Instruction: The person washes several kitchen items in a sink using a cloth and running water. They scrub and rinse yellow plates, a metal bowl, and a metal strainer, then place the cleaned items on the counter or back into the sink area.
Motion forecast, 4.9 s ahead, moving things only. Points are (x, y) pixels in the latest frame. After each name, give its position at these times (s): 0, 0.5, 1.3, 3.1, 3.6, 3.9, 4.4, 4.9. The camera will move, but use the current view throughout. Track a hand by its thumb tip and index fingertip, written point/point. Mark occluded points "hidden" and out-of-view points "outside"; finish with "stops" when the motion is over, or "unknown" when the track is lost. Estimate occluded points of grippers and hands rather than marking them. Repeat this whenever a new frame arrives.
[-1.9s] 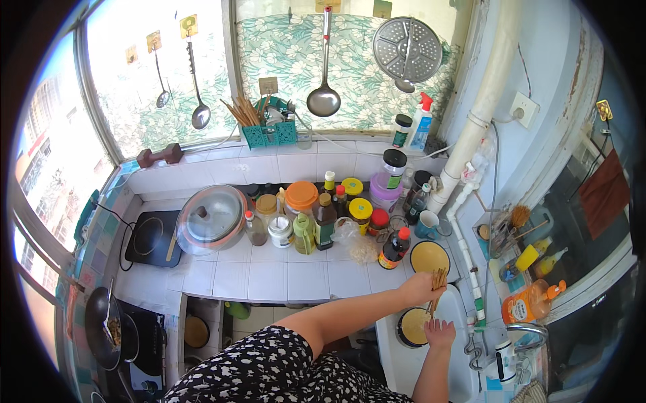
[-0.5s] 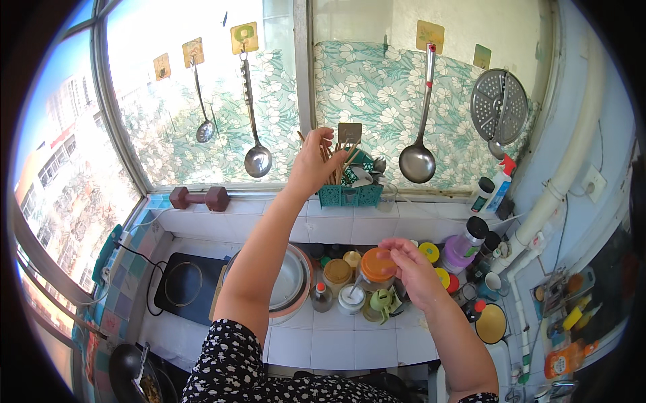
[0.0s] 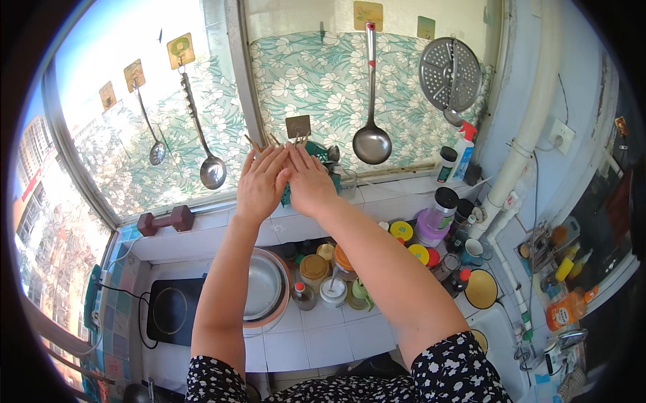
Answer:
yellow bowl with blue rim: (478, 342) (478, 342) (463, 346) (478, 361) (486, 360) (489, 360) (486, 358) (491, 356)
left hand: (289, 169)/(286, 149) (457, 284)/(467, 276) (451, 348)/(440, 346) (471, 358)/(480, 354) (480, 370)/(485, 365) (486, 353)/(487, 351) (473, 361)/(474, 359) (486, 341)/(496, 330)
right hand: (293, 180)/(286, 151) (436, 313)/(439, 300) (477, 388)/(477, 385) (488, 371)/(486, 367) (496, 371)/(494, 368) (497, 371)/(496, 367) (493, 373)/(492, 367) (489, 372)/(491, 366)

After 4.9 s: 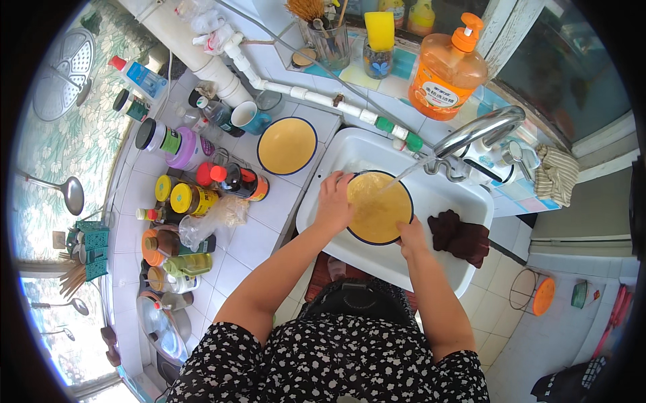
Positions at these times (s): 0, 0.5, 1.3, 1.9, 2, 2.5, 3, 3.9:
yellow bowl with blue rim: (378, 207) (371, 210) (354, 194) (364, 192) (365, 190) (381, 187) stops
white and blue striped dishcloth: hidden hidden (519, 153) (520, 144) (526, 140) (508, 243) (368, 195) (384, 194)
left hand: (348, 199)/(351, 177) (351, 209)/(356, 206) (347, 201)/(328, 183) (357, 199)/(336, 181) (357, 197)/(337, 180) (364, 190)/(357, 182) (350, 183)/(362, 182) (357, 193)/(367, 188)
right hand: (396, 223)/(396, 212) (403, 218)/(406, 207) (513, 167)/(515, 172) (524, 157)/(533, 149) (532, 157)/(535, 157) (518, 238)/(519, 226) (366, 233)/(362, 209) (515, 176)/(523, 166)

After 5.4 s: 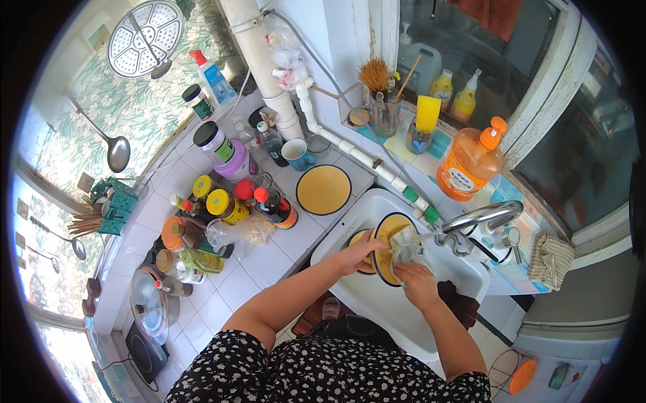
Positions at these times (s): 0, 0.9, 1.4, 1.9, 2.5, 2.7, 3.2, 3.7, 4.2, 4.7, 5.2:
yellow bowl with blue rim: (394, 248) (396, 236) (387, 277) (395, 252) (391, 268) (389, 262) (386, 259) (390, 250) (382, 280) (287, 266) (265, 251)
white and blue striped dishcloth: (408, 250) (403, 250) (388, 245) (382, 265) (409, 240) (395, 245) (404, 278) (397, 283) (413, 290) (391, 260) (374, 257)
left hand: (384, 242)/(381, 232) (382, 244)/(386, 239) (374, 253)/(379, 258) (382, 251)/(380, 251) (385, 259)/(388, 262) (383, 255)/(388, 255) (377, 251)/(384, 246) (390, 284)/(395, 277) (374, 286)/(375, 282) (297, 291)/(296, 286) (280, 283)/(279, 271)
right hand: (396, 277)/(395, 267) (394, 275)/(394, 267) (410, 264)/(389, 258) (379, 279)/(379, 261) (404, 256)/(409, 242) (376, 271)/(382, 253) (410, 265)/(397, 260) (407, 261)/(393, 263) (418, 279)/(417, 278) (394, 265)/(398, 259) (362, 274)/(364, 269)

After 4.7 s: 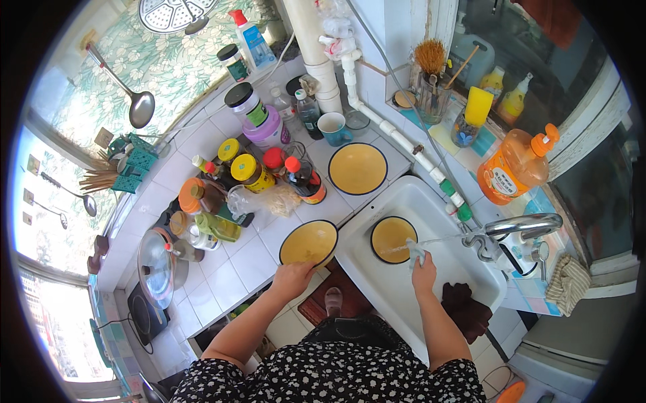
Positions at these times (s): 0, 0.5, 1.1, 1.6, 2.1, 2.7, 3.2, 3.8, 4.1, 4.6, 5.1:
yellow bowl with blue rim: (308, 245) (287, 226) stops
yellow bowl with blue rim: (394, 240) (391, 236) (382, 234) (390, 247) (428, 259) (408, 247) (408, 259) (410, 268) (417, 271) (428, 264) (427, 277)
white and blue striped dishcloth: (415, 253) (396, 247) (409, 244) (384, 255) (408, 261) (396, 251) (408, 252) (414, 241) (410, 223) (416, 264) (448, 251)
left hand: (315, 272)/(315, 267) (298, 261)/(298, 249) (323, 268)/(329, 252) (381, 259)/(372, 248) (407, 259)/(401, 246) (382, 241)/(387, 239) (387, 241)/(393, 244) (392, 241)/(396, 245) (394, 243)/(401, 248) (407, 245)/(404, 249) (410, 268)/(409, 269)
right hand: (417, 259)/(422, 253) (381, 263)/(384, 257) (395, 250)/(404, 244) (374, 272)/(379, 263) (399, 282)/(403, 273) (391, 285)/(391, 270) (401, 285)/(399, 273) (412, 282)/(410, 266) (409, 269)/(406, 250) (412, 280)/(417, 264) (453, 255)/(456, 247)

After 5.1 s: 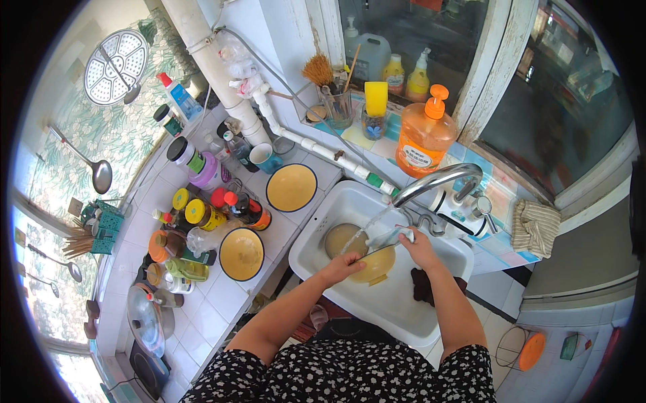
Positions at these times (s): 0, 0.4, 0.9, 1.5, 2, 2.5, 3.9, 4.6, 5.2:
yellow bowl with blue rim: (372, 265) (362, 260) (351, 236) (351, 258) (287, 253) (233, 255) stops
stainless steel bowl: (345, 243) (345, 243) (345, 243) (345, 243) (345, 243) (345, 243) (352, 246) (355, 246) (356, 253)
white and blue striped dishcloth: (392, 237) (365, 235) (359, 263) (380, 277) (382, 255) (353, 259) (363, 247) (345, 256) (351, 233)
left hand: (362, 263)/(362, 264) (356, 249)/(360, 242) (350, 245)/(351, 238) (344, 285)/(347, 278) (285, 269)/(290, 265) (247, 284)/(247, 281) (335, 248)/(327, 239) (331, 247)/(325, 237) (332, 250)/(340, 237)
right hand: (397, 239)/(399, 231) (354, 257)/(355, 239) (371, 244)/(348, 244) (378, 257)/(380, 256) (383, 246)/(385, 243) (350, 270)/(349, 263) (373, 276)/(367, 268) (342, 286)/(348, 278) (369, 256)/(361, 236)

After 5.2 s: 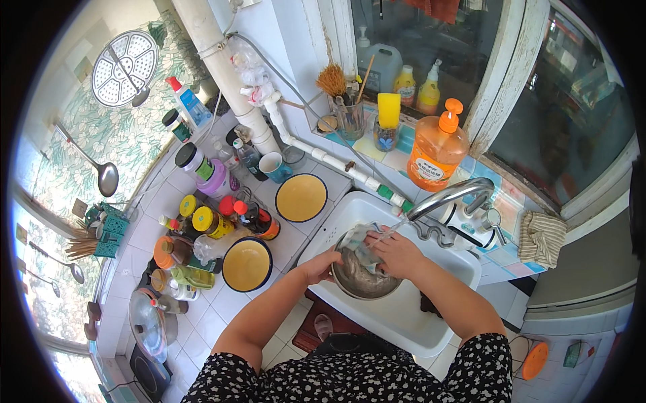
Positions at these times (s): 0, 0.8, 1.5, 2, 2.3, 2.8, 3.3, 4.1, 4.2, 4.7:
stainless steel bowl: (365, 265) (385, 285) (368, 277) (358, 245) (363, 249) (360, 267) (370, 264) (377, 275) (372, 268) (370, 247)
white and blue striped dishcloth: (361, 245) (368, 263) (364, 254) (369, 269) (384, 276) (375, 300) (375, 300) (362, 246) (375, 240) (373, 286)
left hand: (343, 262)/(350, 249) (364, 277)/(364, 280) (364, 268)/(370, 264) (364, 265)/(368, 265) (375, 287)/(376, 279) (372, 259)/(375, 256) (349, 268)/(343, 252) (356, 284)/(359, 270) (352, 280)/(348, 263) (352, 267)/(338, 246)
right hand: (379, 267)/(371, 248) (373, 266)/(378, 263) (360, 263)/(365, 243) (379, 253)/(359, 255) (382, 261)/(381, 259) (382, 281)/(378, 267) (388, 282)/(385, 273) (367, 255)/(372, 242) (378, 250)/(386, 242) (376, 271)/(385, 259)

